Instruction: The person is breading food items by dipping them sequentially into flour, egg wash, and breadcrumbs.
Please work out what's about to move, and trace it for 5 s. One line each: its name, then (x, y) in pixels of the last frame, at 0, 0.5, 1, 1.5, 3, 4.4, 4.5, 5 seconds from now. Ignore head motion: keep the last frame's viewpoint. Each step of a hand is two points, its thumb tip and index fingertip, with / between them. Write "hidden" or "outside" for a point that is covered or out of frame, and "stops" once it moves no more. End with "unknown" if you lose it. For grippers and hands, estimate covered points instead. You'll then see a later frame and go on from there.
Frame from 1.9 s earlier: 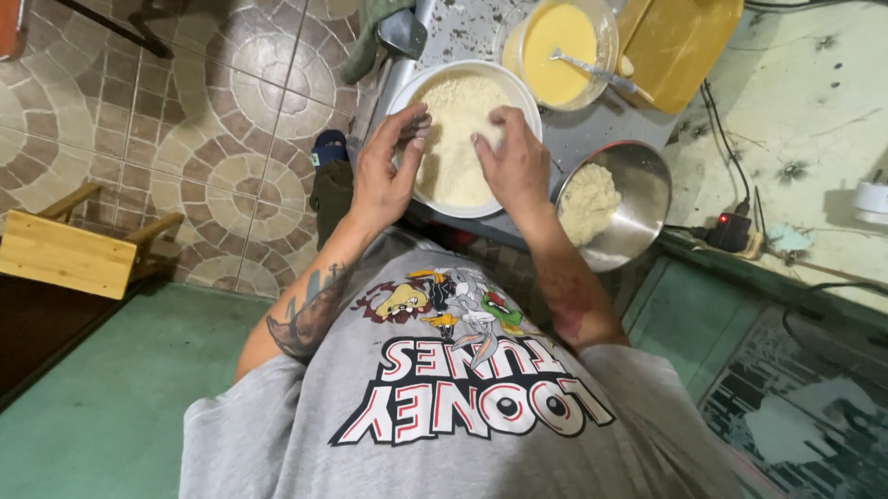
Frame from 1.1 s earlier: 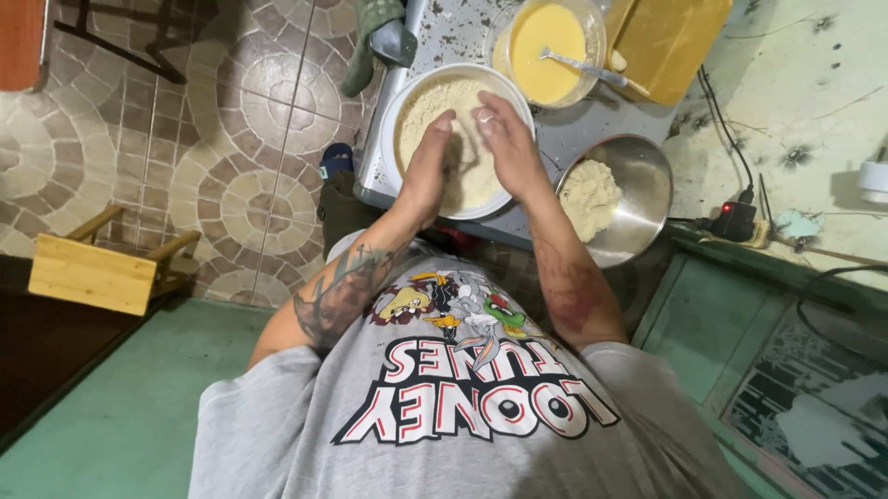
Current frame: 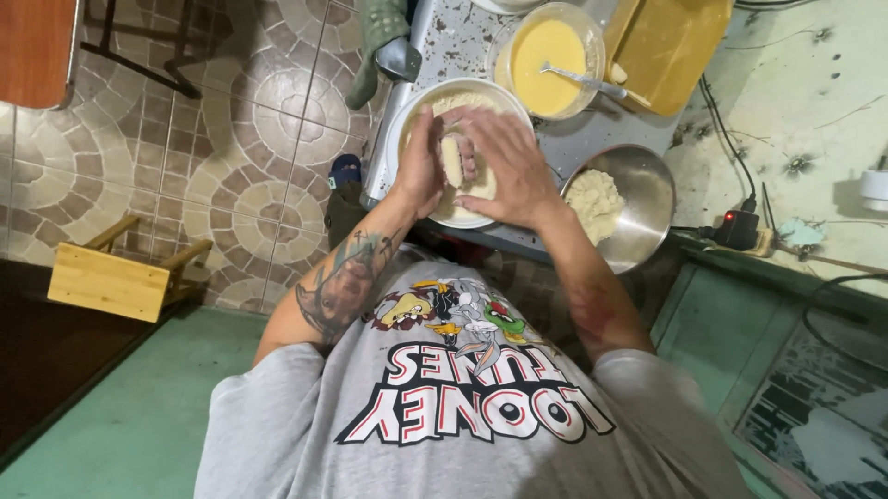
metal fork: (583, 79) (583, 79) (583, 79) (583, 79) (572, 68) (618, 62) (626, 61) (616, 64)
pale dough stick: (451, 161) (458, 166) (481, 148) (632, 47) (641, 55) stops
left hand: (424, 106)/(467, 105) (433, 106)/(470, 112) (438, 127)/(438, 109) (476, 161)/(471, 130) (467, 171)/(470, 160) (465, 159)/(473, 137) stops
right hand: (449, 203)/(459, 123) (446, 194)/(449, 133) (483, 161)/(485, 131) (636, 55)/(630, 38) (596, 70)/(599, 59) (669, 47)/(647, 47) (678, 50)/(656, 49) (663, 53)/(643, 54)

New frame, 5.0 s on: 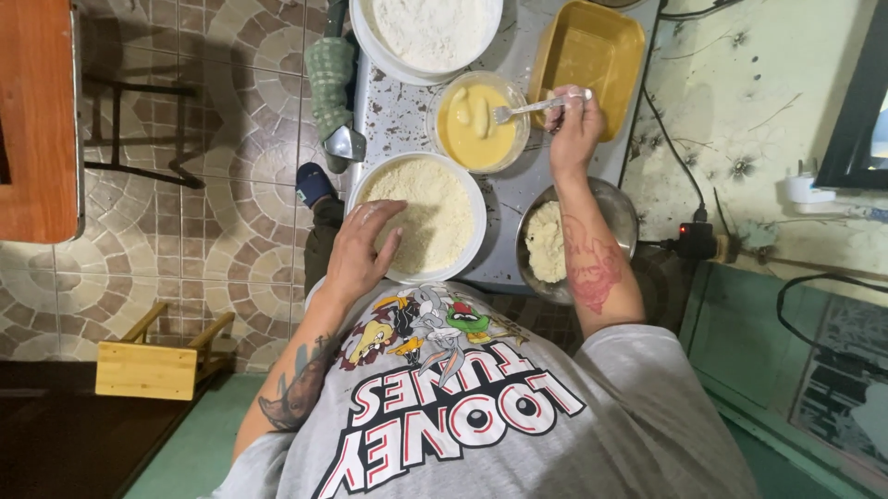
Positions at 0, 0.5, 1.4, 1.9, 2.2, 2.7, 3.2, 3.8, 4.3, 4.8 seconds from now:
metal fork: (538, 105) (535, 107) (518, 128) (512, 128) (529, 129) (507, 127) (509, 139) (535, 104) (514, 149) (514, 149)
pale dough stick: (481, 118) (475, 121) (465, 145) (463, 157) (463, 158) (462, 158) (458, 171) (412, 234) stops
left hand: (399, 228)/(402, 206) (394, 226)/(397, 202) (388, 225)/(392, 200) (383, 223)/(387, 198) (382, 224)/(387, 201) (381, 225)/(384, 201) (369, 220)/(371, 196) stops
right hand: (574, 92)/(556, 95) (581, 90)/(561, 94) (567, 107)/(545, 111) (563, 96)/(541, 104) (578, 106)/(554, 112) (548, 94)/(527, 103) (554, 109)/(528, 123) (571, 104)/(565, 97) (419, 270)/(415, 200) (416, 253)/(401, 215)

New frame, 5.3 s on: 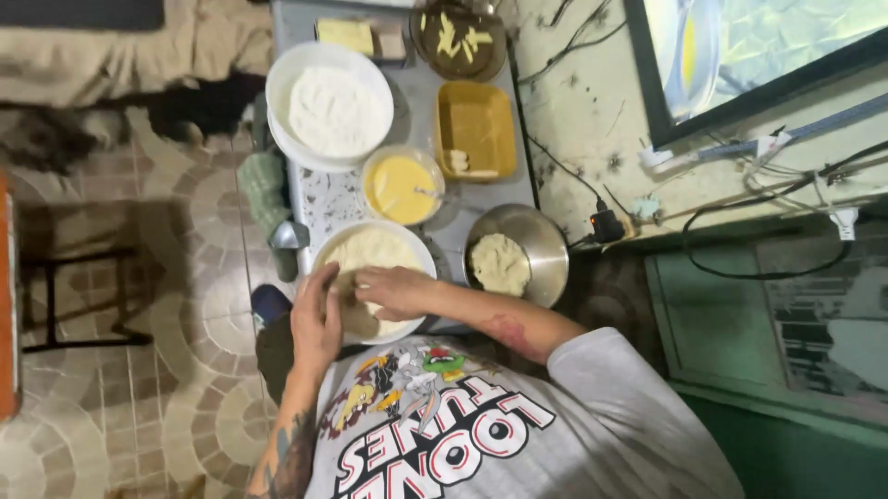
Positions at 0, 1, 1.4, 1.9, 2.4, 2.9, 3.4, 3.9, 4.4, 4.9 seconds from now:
pale dough stick: (372, 304) hidden hidden hidden (368, 284) (368, 284) (368, 283) (355, 293) (360, 290) (366, 288)
left hand: (332, 289)/(337, 265) (339, 288)/(338, 267) (337, 288)/(336, 265) (337, 287)/(334, 266) (341, 285)/(334, 265) (331, 290)/(321, 266) (336, 269)/(353, 258) (329, 263)/(355, 251) (320, 253)/(377, 226) (330, 251)/(370, 241)
right hand: (379, 316)/(348, 300) (380, 321)/(364, 268) (370, 305)/(353, 268) (368, 295)/(355, 283) (361, 296)/(350, 264) (383, 312)/(355, 265) (373, 271)/(364, 243) (367, 285)/(351, 254) (346, 340)/(333, 269) (370, 313)/(346, 273)

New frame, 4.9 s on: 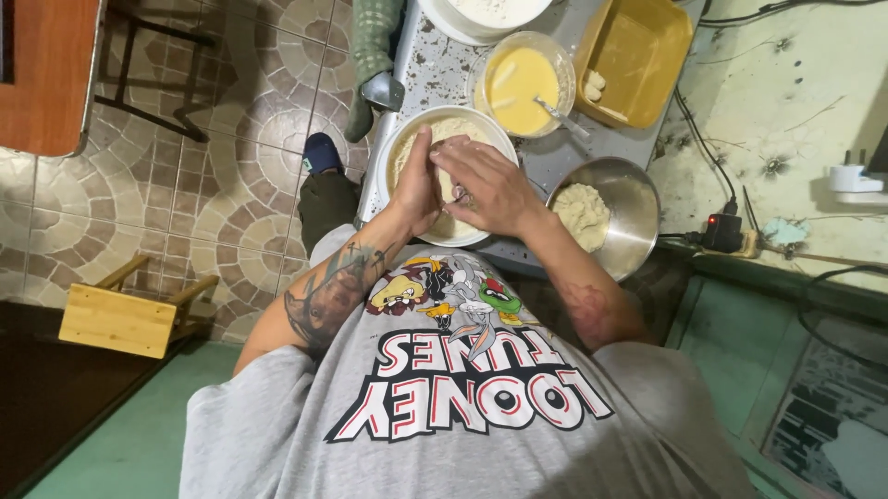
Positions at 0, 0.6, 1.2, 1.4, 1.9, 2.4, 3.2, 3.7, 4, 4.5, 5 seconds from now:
metal fork: (561, 116) (561, 116) (561, 116) (561, 116) (561, 116) (561, 116) (564, 97) (560, 109) (556, 110) (555, 109) (561, 103)
pale dough stick: (445, 183) (449, 162) (631, 47) (606, 58) (597, 64) (600, 73) stops
left hand: (422, 127)/(464, 135) (414, 136)/(433, 126) (461, 192)/(458, 165) (449, 182)/(445, 150) (452, 168)/(448, 138) (447, 170)/(445, 140) (438, 183)/(447, 156) (436, 185)/(446, 158) (434, 185)/(444, 156) (433, 183)/(441, 154) (428, 180)/(436, 151)
right hand: (439, 210)/(433, 158) (437, 183)/(452, 148) (627, 57)/(632, 48) (601, 63)/(600, 56) (605, 50)/(593, 43) (610, 53)/(594, 46) (592, 106)/(587, 95) (603, 118)/(592, 109) (596, 119)/(588, 111) (596, 117)/(586, 107) (612, 105)/(603, 97)

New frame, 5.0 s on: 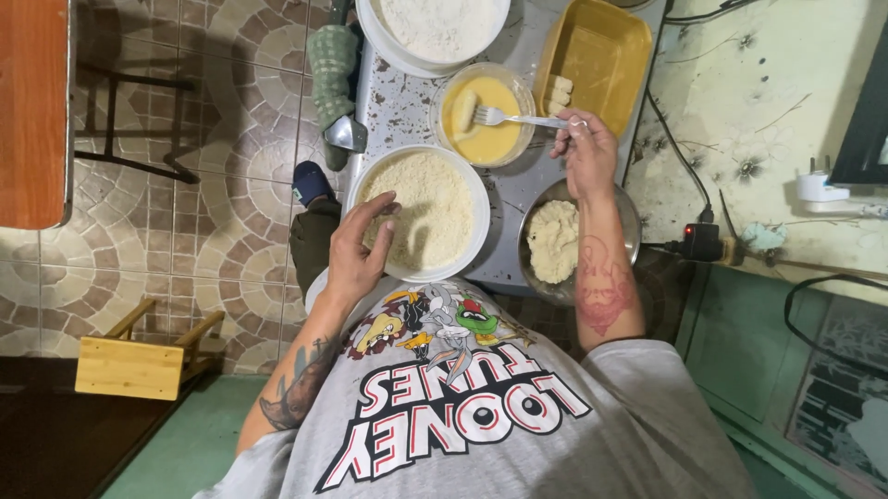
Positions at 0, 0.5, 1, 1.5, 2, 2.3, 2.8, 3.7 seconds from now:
metal fork: (524, 119) (473, 196) (517, 133) stops
pale dough stick: (465, 111) (417, 217) (407, 222) (407, 222) hidden hidden hidden (418, 199)
left hand: (388, 222)/(393, 193) (374, 211)/(369, 182) (369, 220)/(366, 189) (355, 221)/(359, 191) (360, 224)/(361, 194) (365, 223)/(365, 194) (363, 222)/(363, 194) (385, 200)/(398, 181)
right hand: (574, 119)/(564, 111) (518, 180)/(506, 179) (531, 165)/(551, 129) (430, 265)/(417, 209) (416, 226)/(417, 181) (414, 251)/(398, 206) (412, 250)/(400, 229) (436, 190)/(434, 160)

